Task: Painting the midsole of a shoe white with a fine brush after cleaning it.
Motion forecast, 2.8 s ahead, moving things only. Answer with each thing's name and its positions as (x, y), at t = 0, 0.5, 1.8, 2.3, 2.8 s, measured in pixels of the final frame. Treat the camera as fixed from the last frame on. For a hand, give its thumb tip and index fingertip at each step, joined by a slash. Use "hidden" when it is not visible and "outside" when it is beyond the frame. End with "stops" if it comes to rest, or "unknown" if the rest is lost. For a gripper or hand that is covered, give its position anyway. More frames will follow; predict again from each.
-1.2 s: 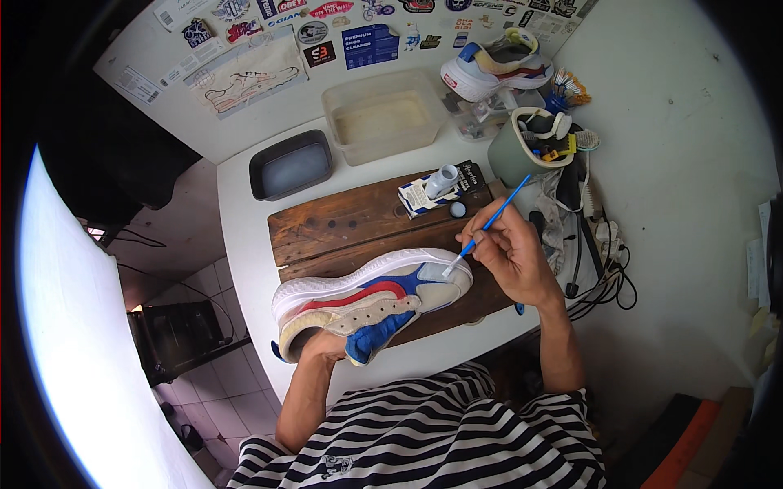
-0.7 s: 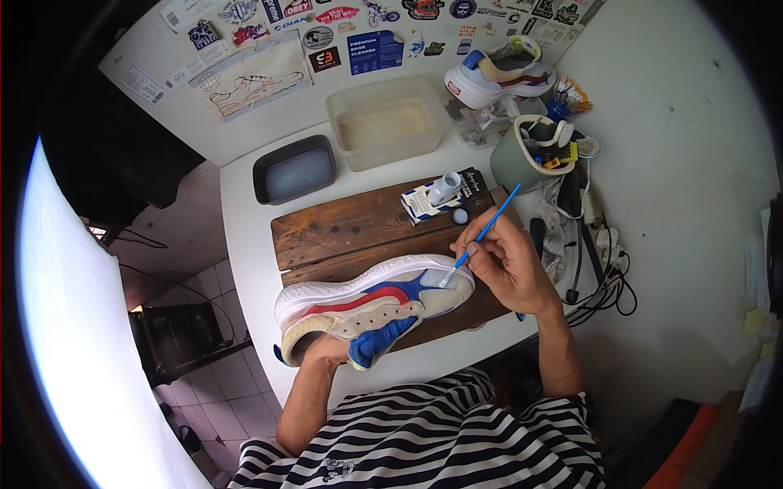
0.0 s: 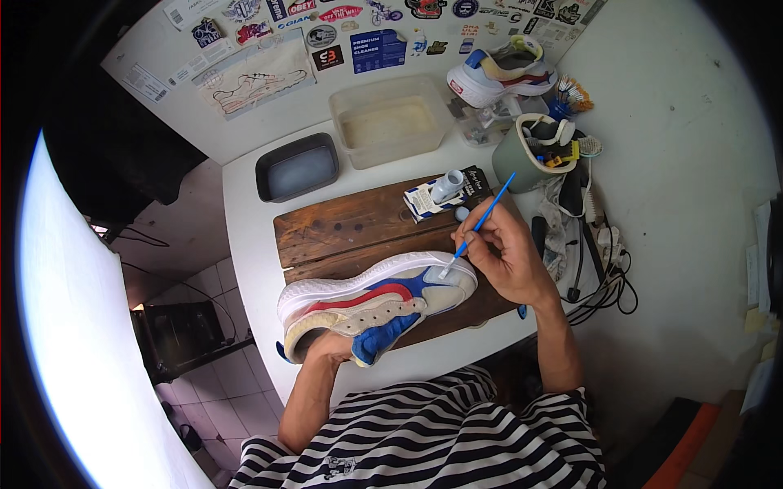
fine blue paintbrush: (478, 225) (481, 232) (498, 228) (532, 177) (473, 150)
left hand: (394, 323)/(400, 302) (396, 320)/(396, 304) (394, 321)/(397, 302) (382, 319)/(378, 297) (386, 317)/(368, 294)
right hand: (464, 239)/(467, 233) (470, 243)/(471, 236) (486, 238)/(489, 235) (517, 182)/(520, 174) (465, 164)/(471, 155)

